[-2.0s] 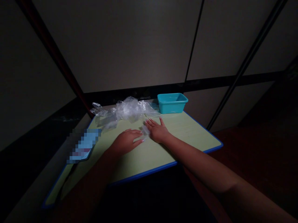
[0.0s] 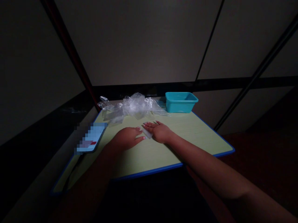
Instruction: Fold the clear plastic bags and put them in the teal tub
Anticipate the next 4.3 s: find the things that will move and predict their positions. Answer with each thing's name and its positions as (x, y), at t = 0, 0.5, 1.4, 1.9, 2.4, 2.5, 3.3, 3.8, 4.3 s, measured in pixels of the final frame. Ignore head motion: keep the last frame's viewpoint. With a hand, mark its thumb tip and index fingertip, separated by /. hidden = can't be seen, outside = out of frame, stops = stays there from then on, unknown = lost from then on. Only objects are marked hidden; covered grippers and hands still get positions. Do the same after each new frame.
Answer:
left hand: (144, 139)/(144, 134) (142, 138)/(143, 130) (140, 135)/(143, 129) (141, 135)/(144, 130) (148, 140)/(152, 128) (149, 141)/(152, 127) (151, 136)/(151, 132) (151, 139)/(151, 134) (149, 138)/(149, 137)

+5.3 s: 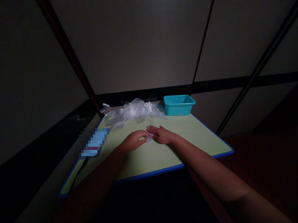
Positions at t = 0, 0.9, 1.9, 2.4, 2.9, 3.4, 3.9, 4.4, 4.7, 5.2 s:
left hand: (148, 140)/(149, 140) (147, 138)/(148, 138) (147, 139)/(148, 132) (147, 139)/(148, 134) (147, 139)/(149, 132) (147, 139)/(149, 132) (149, 139)/(150, 130) (151, 144)/(154, 139) (148, 145)/(153, 141) (147, 145)/(151, 141)
right hand: (151, 136)/(145, 130) (154, 141)/(146, 131) (154, 139)/(148, 128) (149, 132)/(148, 124) (153, 136)/(149, 126) (154, 133)/(149, 125) (154, 133)/(150, 125) unknown

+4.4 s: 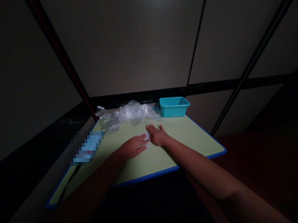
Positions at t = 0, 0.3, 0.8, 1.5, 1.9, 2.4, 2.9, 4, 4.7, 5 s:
left hand: (147, 147)/(150, 141) (144, 147)/(148, 143) (143, 147)/(147, 144) (142, 149)/(147, 143) (142, 148)/(147, 143) (142, 149)/(147, 144) (142, 148)/(147, 144) (142, 144)/(147, 140) (141, 147)/(143, 148) (141, 146)/(143, 148)

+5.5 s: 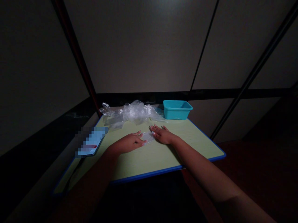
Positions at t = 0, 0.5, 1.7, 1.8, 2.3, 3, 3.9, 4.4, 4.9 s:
right hand: (153, 133)/(149, 128) (152, 138)/(147, 131) (153, 142)/(149, 132) (154, 139)/(150, 130) (149, 141)/(143, 135) (153, 138)/(148, 131) (153, 132)/(155, 133) (149, 132)/(152, 132) (148, 133)/(152, 132)

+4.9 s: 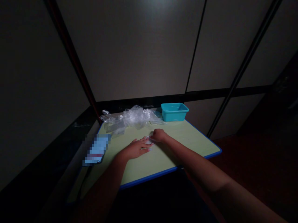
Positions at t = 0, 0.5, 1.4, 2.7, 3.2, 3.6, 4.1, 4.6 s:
folded clear plastic bag: (149, 141) (149, 139) (148, 135) (177, 127) (178, 127) (180, 126) (179, 124) (164, 120)
teal plastic tub: (175, 112) (175, 112) (175, 112) (174, 111) (166, 116) (155, 122) (154, 141) (158, 142)
left hand: (150, 150)/(154, 145) (150, 150)/(153, 146) (146, 134)/(148, 137) (164, 107)/(162, 111) unknown
right hand: (150, 136)/(153, 135) (151, 134)/(153, 136) (147, 129)/(148, 130) (179, 122)/(178, 123) (180, 121)/(179, 123) (183, 120)/(182, 122) (181, 117)/(182, 120) (166, 112)/(165, 108)

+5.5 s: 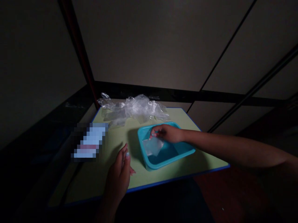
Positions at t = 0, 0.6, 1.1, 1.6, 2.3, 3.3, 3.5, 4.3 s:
folded clear plastic bag: (154, 146) (151, 146) (156, 145) (161, 141) (162, 137) (166, 139) (168, 139) (168, 131)
left hand: (128, 154)/(126, 146) (128, 154)/(127, 146) (133, 150)/(131, 141) (158, 142)/(155, 132) (160, 138)/(157, 140) (162, 132)/(162, 132) (161, 128)/(161, 135) (162, 126)/(161, 129)
right hand: (153, 136)/(151, 140) (152, 143)/(149, 145) (158, 143)/(156, 142) (169, 141)/(165, 137) (166, 136)/(164, 135) (169, 134)/(169, 137) (170, 133)/(170, 137) (179, 141)/(179, 138)

